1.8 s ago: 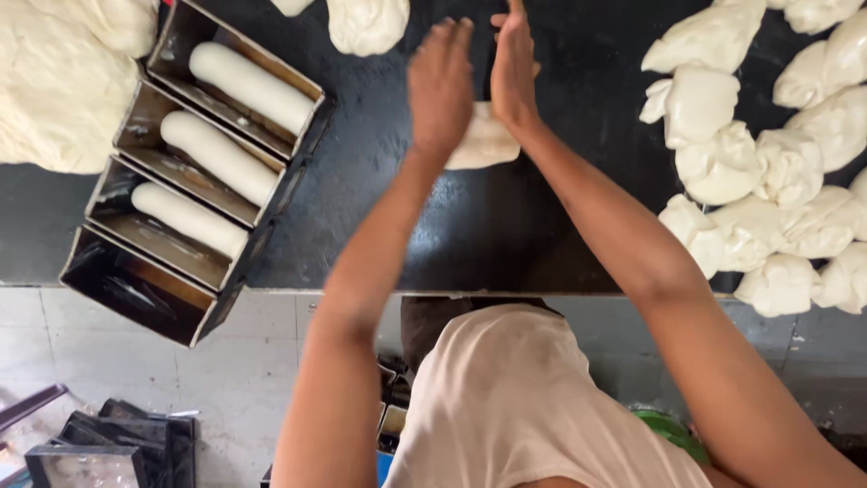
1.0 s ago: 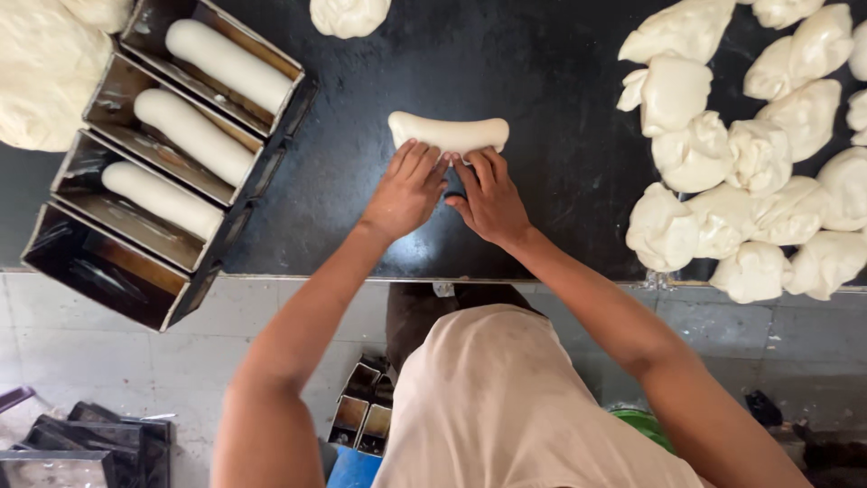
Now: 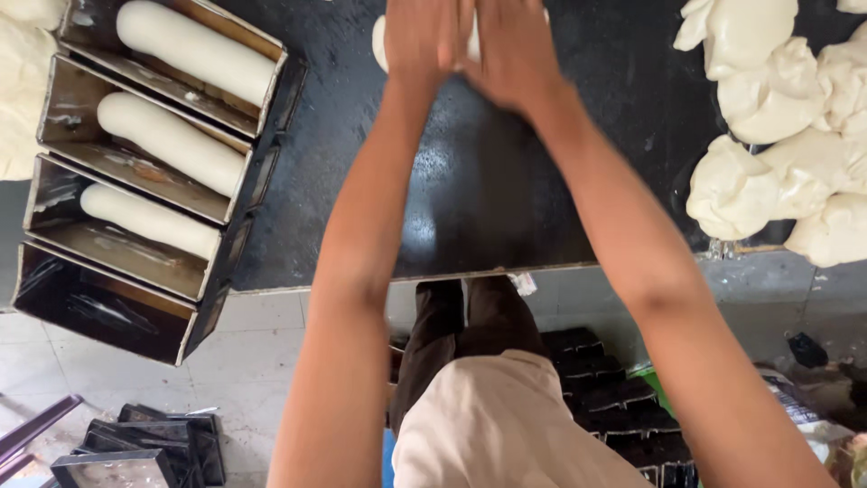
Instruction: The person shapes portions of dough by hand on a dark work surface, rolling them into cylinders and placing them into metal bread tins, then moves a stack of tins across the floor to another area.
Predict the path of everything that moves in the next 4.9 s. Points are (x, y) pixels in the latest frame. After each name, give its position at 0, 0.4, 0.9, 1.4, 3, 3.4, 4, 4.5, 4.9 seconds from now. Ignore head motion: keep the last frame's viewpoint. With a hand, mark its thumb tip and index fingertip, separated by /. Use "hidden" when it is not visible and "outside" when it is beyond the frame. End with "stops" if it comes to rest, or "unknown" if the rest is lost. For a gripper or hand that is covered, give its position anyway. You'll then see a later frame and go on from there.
white dough portion: (463, 38) (459, 108) (450, 106) (444, 68) (436, 62) (433, 81) (426, 96) (426, 107) (115, 301)
left hand: (473, 29)/outside (486, 116)/(479, 58) (454, 141)/(449, 95) (397, 102)/(336, 88) (410, 73)/(390, 19) (447, 75)/(437, 31) (386, 138)/(334, 118) (385, 126)/(348, 119) (54, 323)/outside
right hand: (438, 56)/outside (436, 170)/(450, 73) (445, 155)/(474, 69) (414, 110)/(419, 46) (430, 7)/outside (427, 126)/(424, 9) outside (451, 105)/(459, 43) (164, 364)/(145, 329)

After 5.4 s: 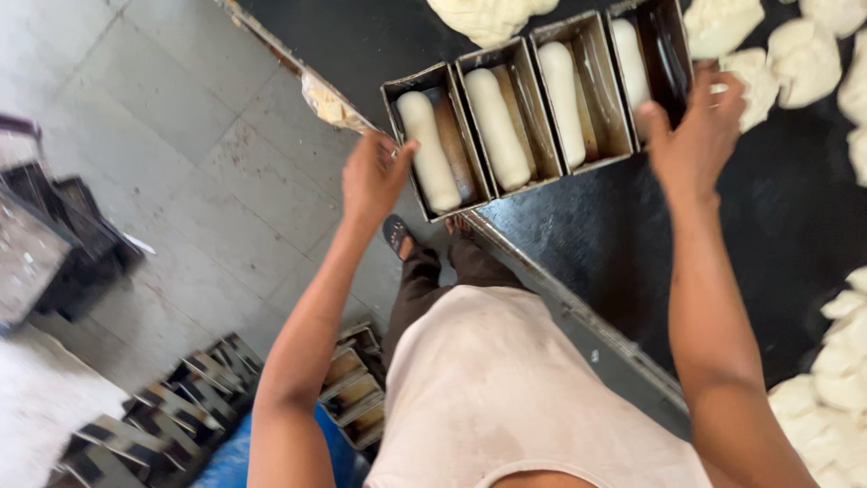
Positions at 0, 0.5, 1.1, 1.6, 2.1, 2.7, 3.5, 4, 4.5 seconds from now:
white dough portion: (429, 152) (373, 208) (204, 439) (132, 472) outside hidden hidden hidden hidden
four-loaf metal bread tin: (538, 108) (488, 146) (160, 332) outside outside outside hidden hidden hidden
four-loaf metal bread tin: (351, 393) (351, 393) (351, 393) (351, 393) (351, 393) (351, 393) (351, 393) (357, 399) (248, 419)
left hand: (417, 143)/(388, 149) (350, 213)/(341, 214) (220, 443)/(232, 455) (173, 455)/(184, 456) outside (285, 305)/(305, 296) (318, 392)/(328, 392) (392, 361)/(390, 358) (352, 393)/(373, 402)
right hand: (648, 112)/(704, 77) (628, 102)/(629, 96) (81, 228)/(89, 213) outside outside outside/(43, 486) (275, 387)/(286, 388) (332, 377)/(333, 374) (216, 417)/(230, 404)

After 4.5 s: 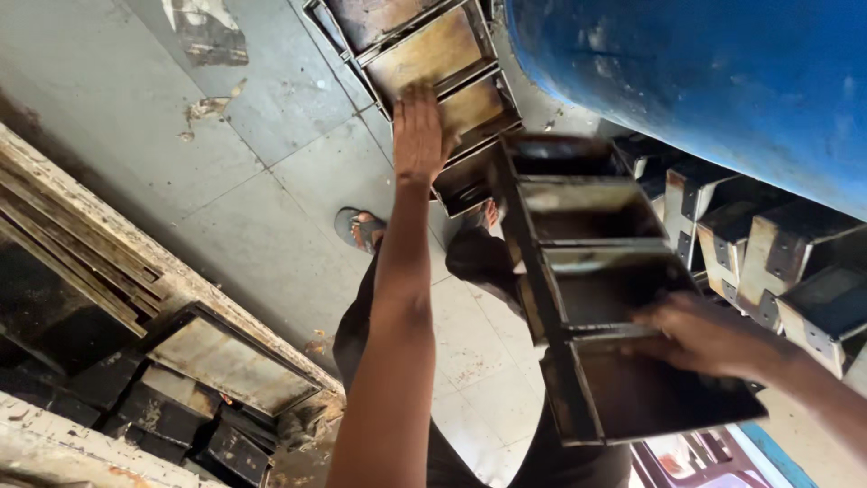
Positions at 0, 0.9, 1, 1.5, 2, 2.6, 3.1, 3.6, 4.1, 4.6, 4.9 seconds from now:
four-loaf metal bread tin: (616, 285) (622, 337) (616, 337) (640, 443) hidden outside outside stops
four-loaf metal bread tin: (427, 68) (416, 99) (414, 101) (248, 287) outside outside stops
left hand: (455, 131)/(425, 90) (377, 121)/(368, 123) (375, 127)/(362, 120) (254, 380)/(246, 375) outside outside unknown
right hand: (650, 349)/(621, 325) (634, 405)/(638, 379) (633, 409)/(632, 380) (681, 454)/(683, 418) unknown

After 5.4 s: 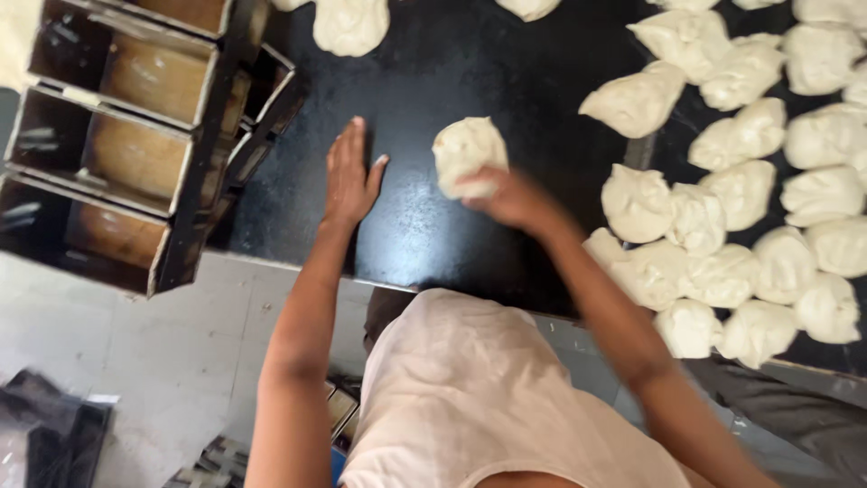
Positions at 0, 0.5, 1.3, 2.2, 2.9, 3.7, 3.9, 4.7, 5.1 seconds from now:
white dough portion: (470, 157) (461, 147) hidden (462, 140) (476, 139) (471, 127) (472, 140) (468, 120) (495, 120)
left hand: (387, 151)/(352, 109) (388, 152)/(369, 116) (386, 149)/(371, 117) (405, 92)/(384, 56) (467, 134)/(461, 86) (479, 154)/(466, 88) (479, 107)/(464, 73) (418, 64)/(387, 28) (440, 119)/(438, 90)
right hand: (476, 189)/(463, 170) (451, 147)/(465, 120) unknown

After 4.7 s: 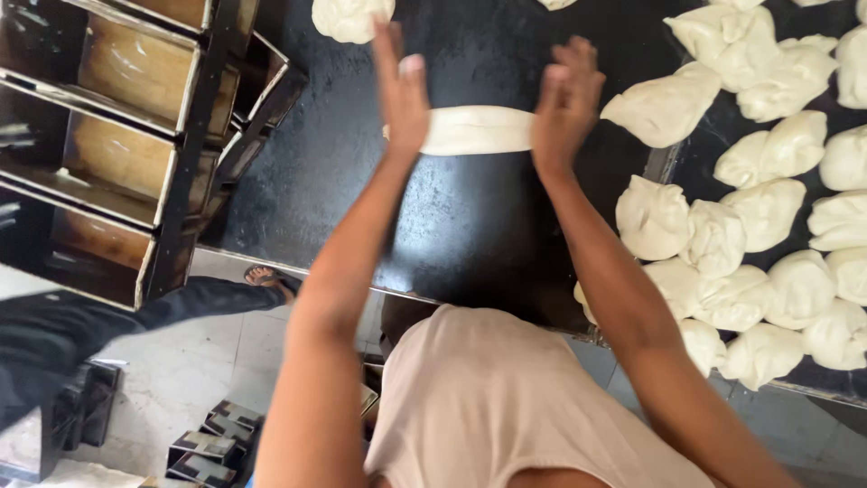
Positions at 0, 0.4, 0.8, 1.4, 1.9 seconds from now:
white dough portion: (471, 130) (500, 132) (470, 167) (472, 178) (472, 175)
left hand: (419, 69)/(386, 26) (440, 128)/(440, 97) (456, 184)/(443, 125) (477, 117)/(471, 75) (409, 74)/(383, 23)
right hand: (546, 84)/(556, 57) (547, 129)/(557, 116) (497, 179)/(498, 167) (477, 110)/(478, 79) (477, 85)/(498, 35)

